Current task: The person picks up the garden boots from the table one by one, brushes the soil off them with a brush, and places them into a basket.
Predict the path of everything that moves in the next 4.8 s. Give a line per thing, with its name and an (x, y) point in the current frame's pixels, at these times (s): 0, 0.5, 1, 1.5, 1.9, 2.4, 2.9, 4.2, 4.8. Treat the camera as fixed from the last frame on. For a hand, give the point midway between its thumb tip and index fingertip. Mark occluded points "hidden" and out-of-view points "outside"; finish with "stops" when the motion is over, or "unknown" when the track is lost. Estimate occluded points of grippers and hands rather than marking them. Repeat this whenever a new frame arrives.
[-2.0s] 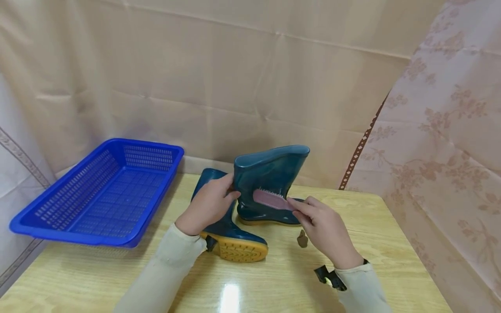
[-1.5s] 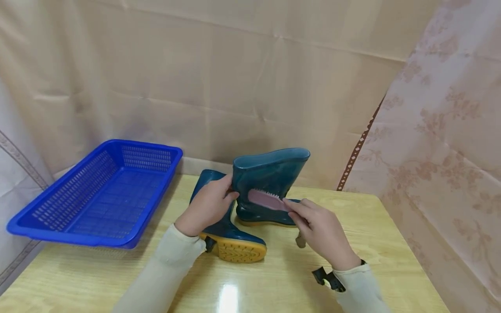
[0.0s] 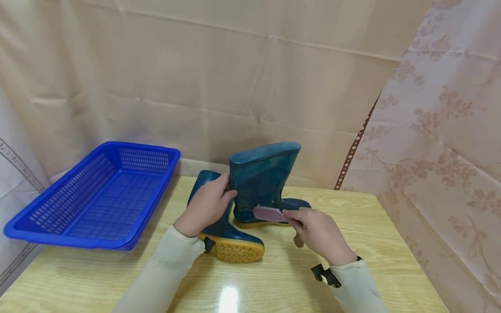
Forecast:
teal rubber boot with yellow sole: (261, 189) (261, 188) (261, 189) (261, 189) (260, 187) (262, 189) (261, 188) (263, 186) (252, 178)
pink cleaning brush: (280, 217) (279, 216) (283, 204) (280, 214) (285, 205) (271, 212) (291, 216) (308, 177) (315, 176)
left hand: (235, 193) (238, 193) (238, 191) (237, 191) (236, 191) (239, 189) (239, 190) (241, 177) (247, 170)
right hand: (285, 218) (285, 219) (289, 209) (288, 214) (291, 209) (278, 213) (294, 219) (312, 199) (318, 198)

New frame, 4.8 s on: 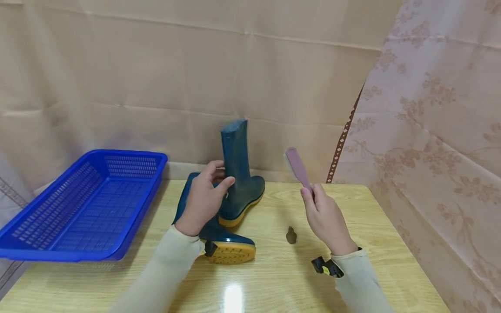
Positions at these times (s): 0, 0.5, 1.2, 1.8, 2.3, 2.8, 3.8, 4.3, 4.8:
teal rubber boot with yellow sole: (238, 178) (266, 185) (259, 191) (274, 172) (263, 184) (260, 195) (253, 193) stops
pink cleaning brush: (301, 173) (294, 185) (296, 184) (385, 167) (293, 181) (284, 188) (275, 195) (278, 192) (273, 205)
left hand: (233, 171) (274, 202) (255, 160) (258, 157) (251, 165) (248, 171) (239, 175) stops
right hand: (305, 195) (298, 202) (300, 203) (356, 181) (299, 200) (290, 200) (281, 205) (286, 200) (282, 209)

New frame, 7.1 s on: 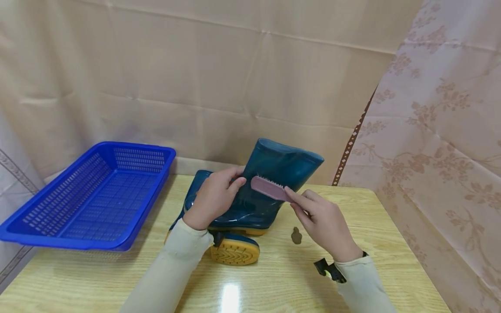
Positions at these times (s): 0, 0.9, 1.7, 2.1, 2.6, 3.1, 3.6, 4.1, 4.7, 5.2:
pink cleaning brush: (280, 193) (281, 195) (282, 192) (279, 217) (275, 202) (272, 215) (285, 202) (273, 215) (280, 198) (270, 208)
right hand: (288, 199) (290, 200) (291, 200) (286, 218) (285, 206) (281, 215) (293, 204) (283, 217) (289, 202) (281, 212)

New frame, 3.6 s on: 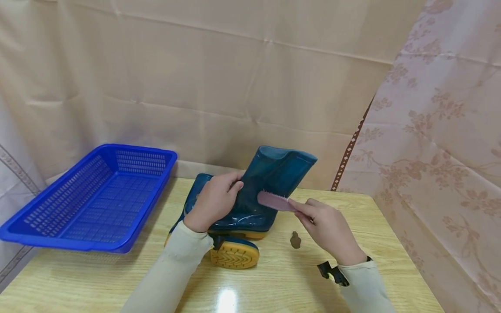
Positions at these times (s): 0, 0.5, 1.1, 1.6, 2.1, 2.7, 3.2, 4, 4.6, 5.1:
pink cleaning brush: (285, 205) (273, 219) (281, 202) (270, 211) (270, 222) (285, 207) (279, 205) (279, 224) (284, 221) (285, 198)
right hand: (293, 208) (283, 221) (289, 205) (281, 215) (277, 222) (293, 210) (289, 209) (285, 227) (291, 225) (295, 206)

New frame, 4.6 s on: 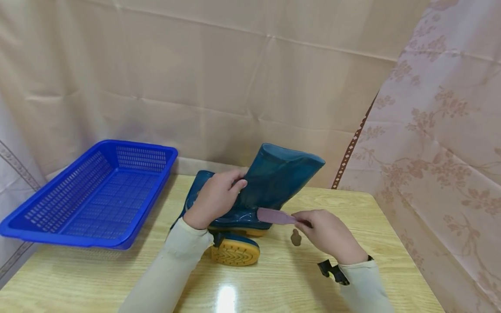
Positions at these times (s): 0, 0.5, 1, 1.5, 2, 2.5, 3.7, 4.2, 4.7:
pink cleaning brush: (285, 219) (287, 196) (284, 216) (289, 204) (275, 220) (283, 232) (272, 217) (290, 227) (313, 192)
right hand: (292, 223) (296, 204) (291, 217) (296, 207) (282, 222) (290, 234) (282, 220) (299, 232) (319, 208)

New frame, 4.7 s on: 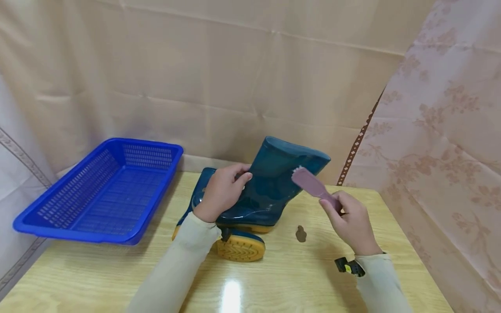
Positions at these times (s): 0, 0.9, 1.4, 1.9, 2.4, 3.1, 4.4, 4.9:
teal rubber boot with yellow sole: (268, 186) (269, 187) (271, 187) (279, 190) (277, 177) (224, 148) (123, 157) (113, 159)
pink cleaning brush: (318, 190) (346, 180) (339, 178) (325, 198) (323, 193) (307, 193) stops
left hand: (253, 172) (254, 174) (255, 183) (263, 180) (258, 164) (203, 134) (100, 152) (92, 158)
right hand: (324, 206) (338, 194) (333, 197) (322, 207) (322, 207) (314, 208) (317, 210) (317, 211)

